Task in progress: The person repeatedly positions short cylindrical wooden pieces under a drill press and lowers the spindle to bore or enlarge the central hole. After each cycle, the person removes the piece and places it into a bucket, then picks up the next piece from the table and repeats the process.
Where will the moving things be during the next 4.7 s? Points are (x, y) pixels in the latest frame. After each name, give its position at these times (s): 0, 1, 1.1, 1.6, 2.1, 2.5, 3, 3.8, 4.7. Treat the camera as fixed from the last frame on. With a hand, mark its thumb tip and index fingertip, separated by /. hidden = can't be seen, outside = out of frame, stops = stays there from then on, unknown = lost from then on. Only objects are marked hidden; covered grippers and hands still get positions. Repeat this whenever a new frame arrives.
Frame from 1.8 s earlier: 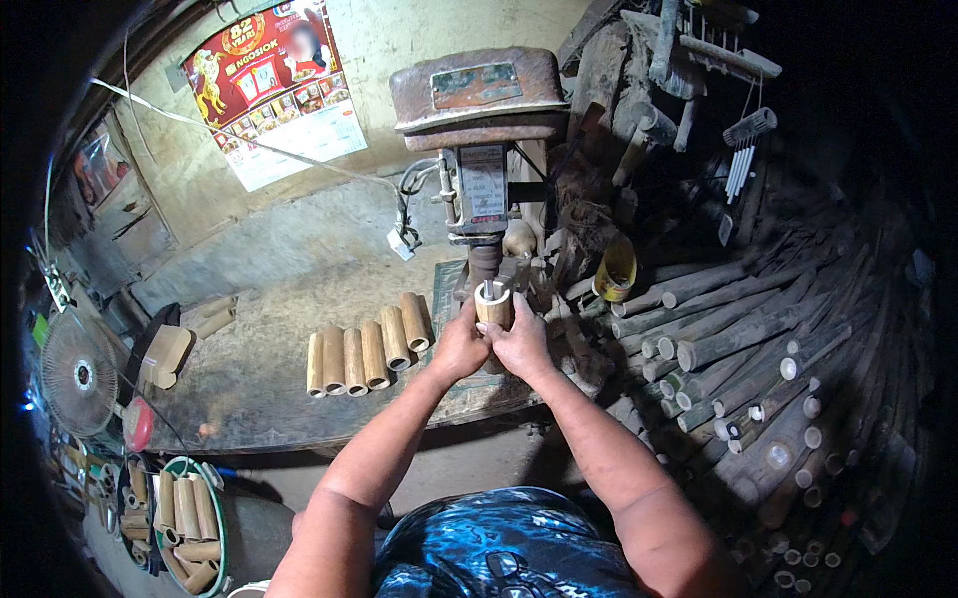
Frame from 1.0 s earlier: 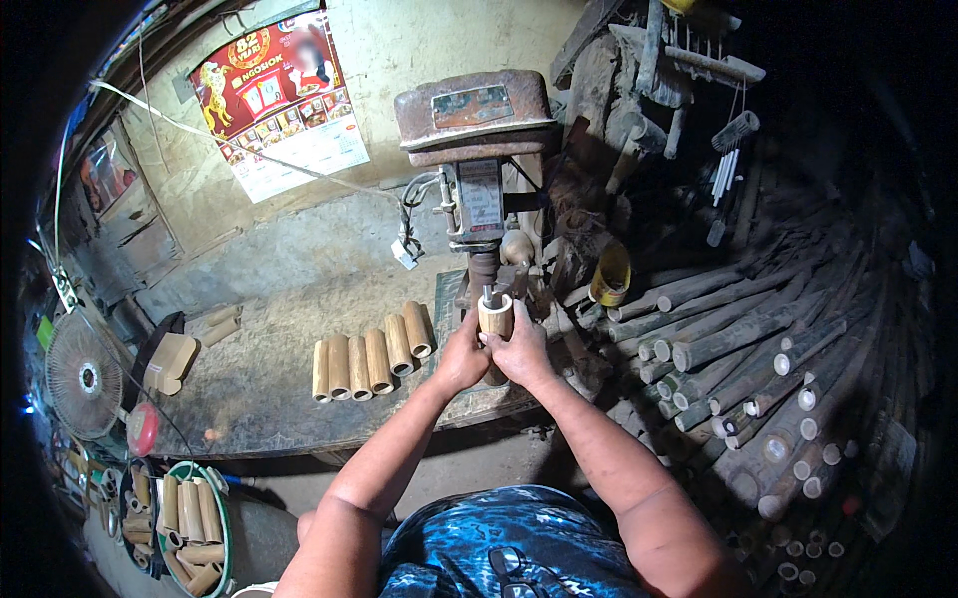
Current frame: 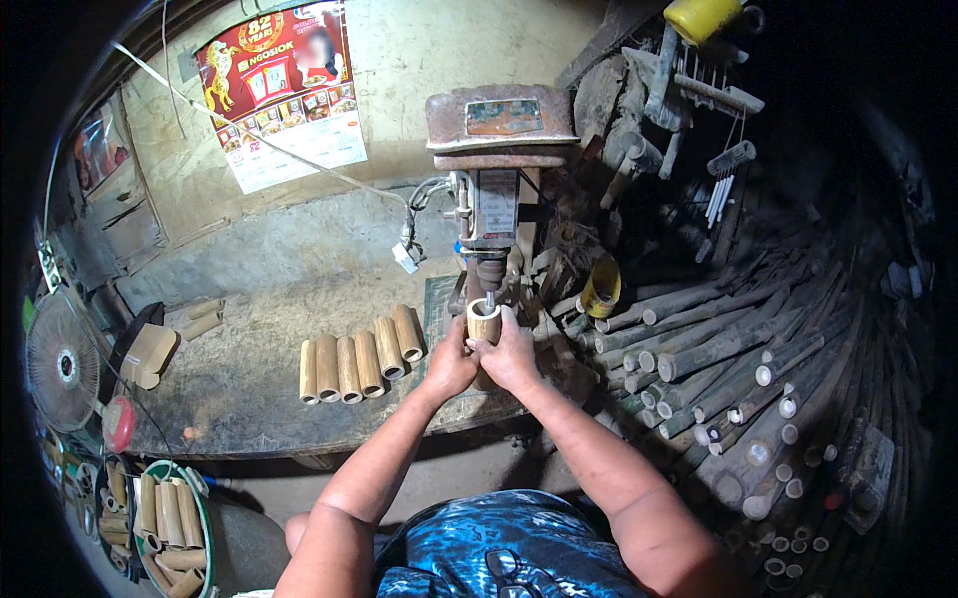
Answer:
left hand: (479, 347)/(470, 316) (487, 337)/(483, 303) (487, 337)/(483, 304) (485, 345)/(475, 306) (479, 340)/(465, 301) (484, 327)/(474, 295) (493, 327)/(487, 292) (479, 329)/(465, 296) (488, 345)/(484, 309)
right hand: (468, 340)/(491, 316) (480, 333)/(504, 310) (479, 334)/(504, 310) (471, 335)/(498, 311) (464, 331)/(493, 308) (469, 320)/(496, 299) (481, 321)/(513, 288) (465, 323)/(497, 292) (478, 340)/(505, 313)

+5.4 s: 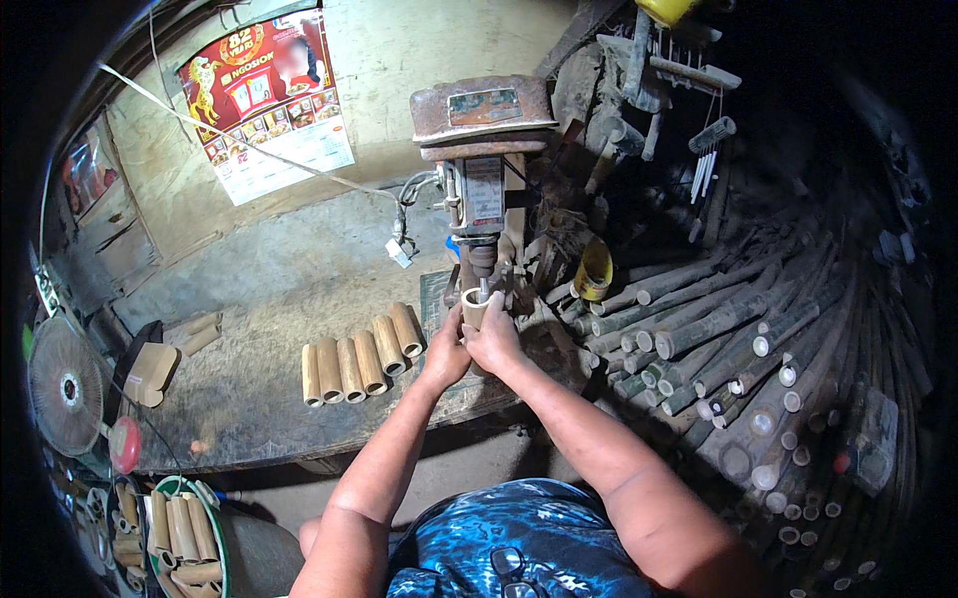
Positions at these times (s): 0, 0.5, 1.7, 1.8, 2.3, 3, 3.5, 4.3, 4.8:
short bamboo tube: (476, 312) (487, 312) (486, 310) (484, 313) (475, 326) (517, 377) (504, 361) (498, 318) (493, 296)
left hand: (476, 335)/(463, 297) (483, 331)/(479, 296) (486, 329)/(485, 299) (487, 336)/(487, 306) (481, 351)/(475, 318) (517, 403)/(504, 362) (516, 389)/(487, 349) (498, 350)/(488, 323) (497, 319)/(474, 284)
right hand: (467, 326)/(490, 299) (475, 323)/(498, 298) (469, 321)/(495, 295) (470, 326)/(494, 298) (457, 335)/(486, 313) (535, 358)/(517, 373) (503, 368)/(504, 338) (484, 334)/(494, 303) (487, 305)/(508, 273)

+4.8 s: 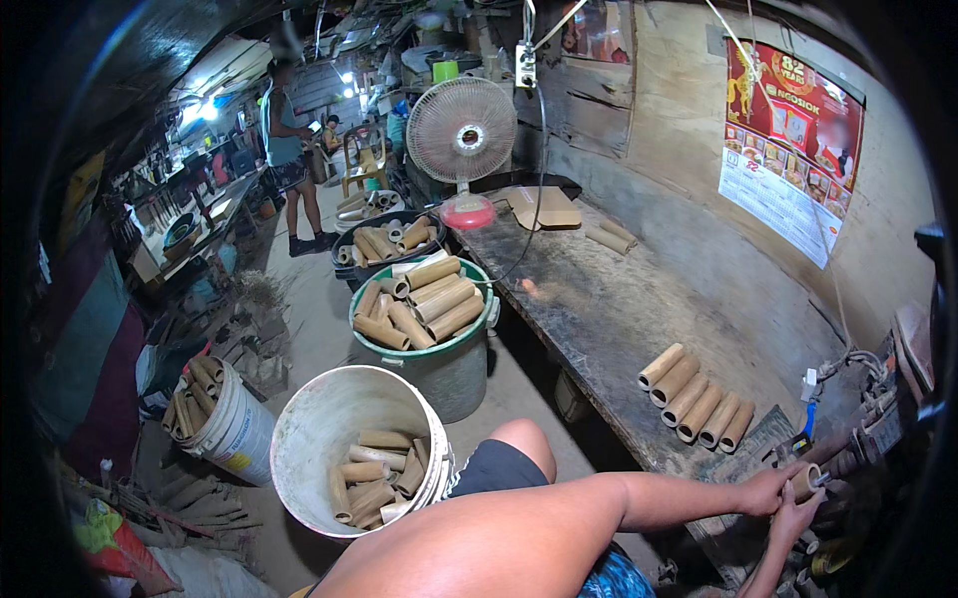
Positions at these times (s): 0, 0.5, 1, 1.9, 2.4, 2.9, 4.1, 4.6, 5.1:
short bamboo tube: (801, 484) (790, 499) (781, 498) (780, 475) (788, 465) (789, 477) (797, 459) (799, 475) (795, 475)
left hand: (785, 501)/(806, 462) (773, 512)/(795, 478) (761, 506)/(785, 480) (758, 492)/(785, 463) (772, 486)/(795, 454) (769, 496)/(798, 470) (776, 474)/(795, 459) (779, 492)/(804, 473) (773, 492)/(799, 474)
right hand: (792, 485)/(820, 483) (777, 498)/(799, 494) (775, 496)/(799, 492) (770, 477)/(802, 477) (777, 466)/(803, 467) (778, 478)/(802, 480) (787, 459)/(810, 467) (788, 475)/(815, 481) (782, 477)/(813, 478)

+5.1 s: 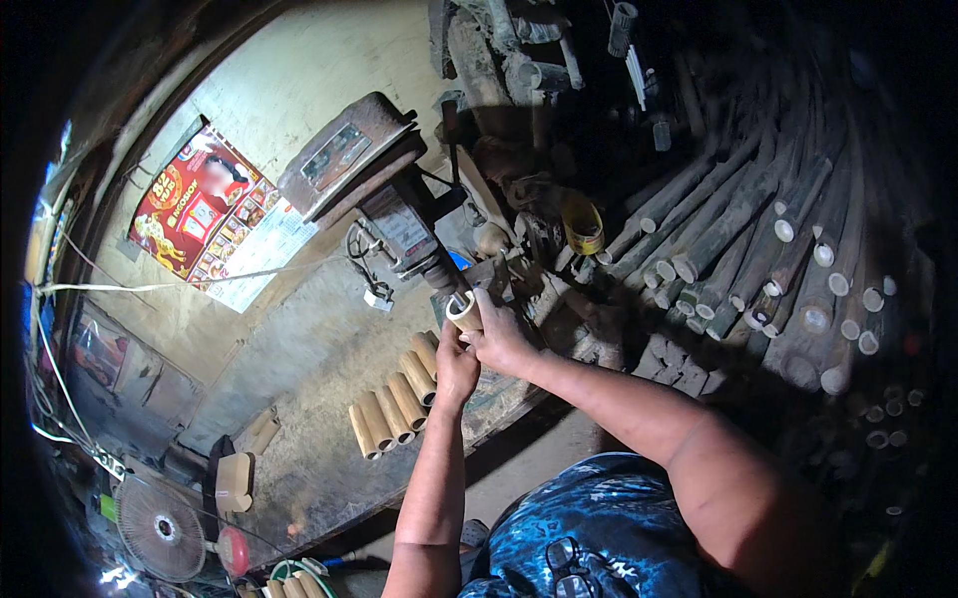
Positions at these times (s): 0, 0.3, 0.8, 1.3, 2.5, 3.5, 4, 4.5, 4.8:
short bamboo tube: (465, 315) (468, 317) (474, 312) (487, 301) (474, 291) (478, 304) (492, 304) (489, 321) (485, 321)
left hand: (482, 339)/(469, 307) (483, 340)/(470, 312) (485, 332)/(459, 304) (496, 322)/(472, 291) (484, 312)/(460, 283) (484, 327)/(460, 299) (495, 328)/(478, 297) (495, 346)/(477, 316) (487, 345)/(467, 316)
right hand: (464, 334)/(471, 294) (466, 335)/(473, 300) (467, 332)/(476, 302) (475, 319)/(485, 286) (465, 311)/(478, 281) (469, 326)/(477, 291) (484, 323)/(494, 291) (481, 342)/(486, 302) (478, 342)/(488, 305)

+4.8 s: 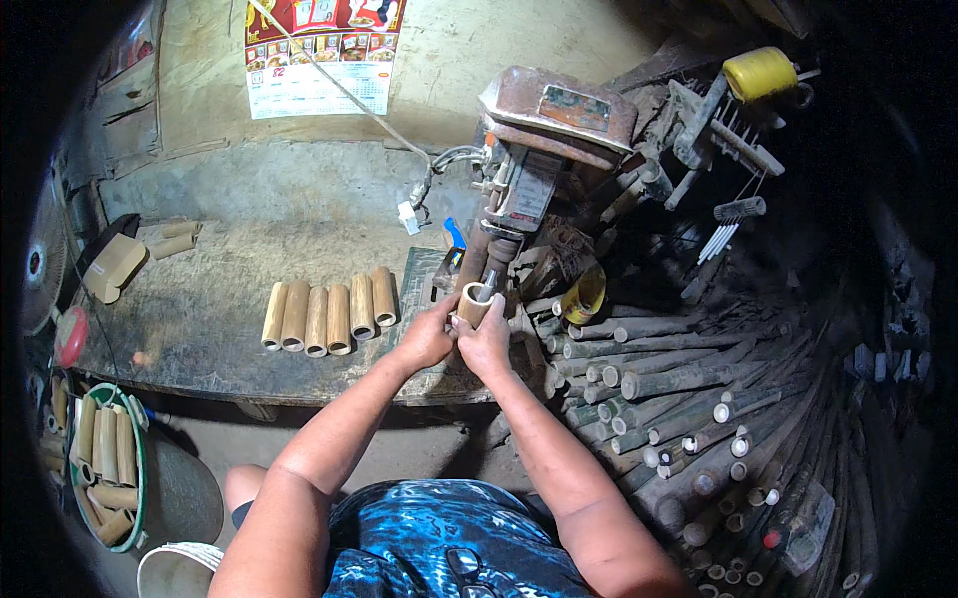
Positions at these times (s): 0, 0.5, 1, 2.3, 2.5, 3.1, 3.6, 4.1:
short bamboo tube: (473, 308) (484, 314) (522, 366) (549, 403) (539, 402) (428, 383) (162, 551) hidden
left hand: (458, 328)/(461, 292) (466, 333)/(476, 301) (397, 438)/(398, 406) (369, 481)/(369, 455) (372, 481)/(370, 455) (439, 419)/(421, 369) (173, 558)/(166, 535) (216, 421)/(199, 398)
right hand: (455, 320)/(486, 298) (468, 323)/(496, 299) (507, 377)/(525, 345) (546, 411)/(547, 376) (531, 421)/(540, 382) (413, 411)/(428, 361) (464, 418)/(470, 398) (471, 432)/(476, 415)

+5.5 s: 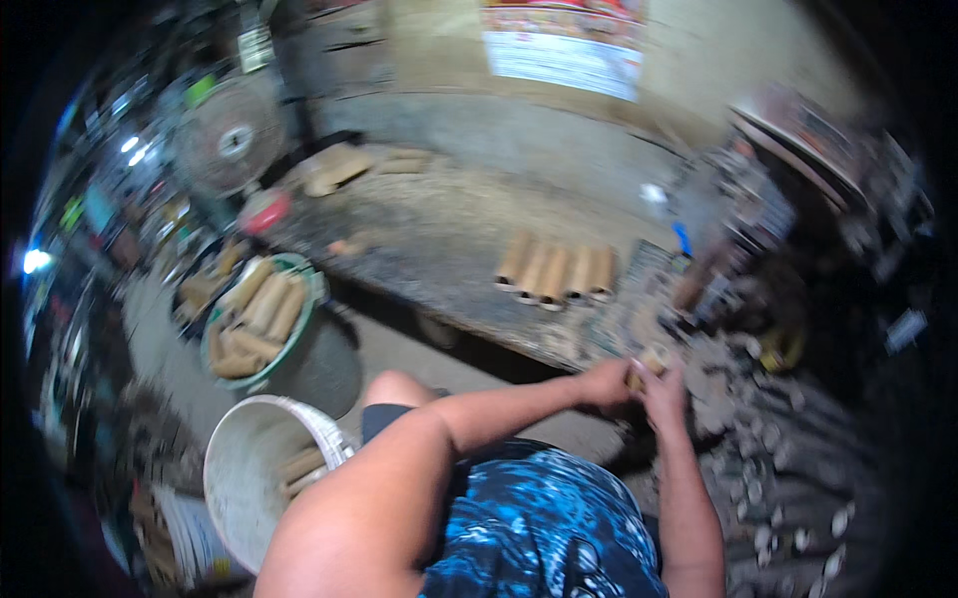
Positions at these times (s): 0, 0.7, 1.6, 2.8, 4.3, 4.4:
pale short bamboo tube: (647, 369) (681, 324) (688, 306) (688, 310) (700, 297) (700, 298)
left hand: (635, 397)/(633, 371) (671, 347)/(677, 318) (682, 323)/(684, 297) (682, 333)/(685, 306) (698, 320)/(702, 289) (697, 320)/(702, 290)
right hand: (637, 362)/(653, 354) (671, 323)/(689, 314) (676, 307)/(697, 302) (679, 312)/(702, 298) (694, 296)/(719, 285) (691, 299)/(717, 290)

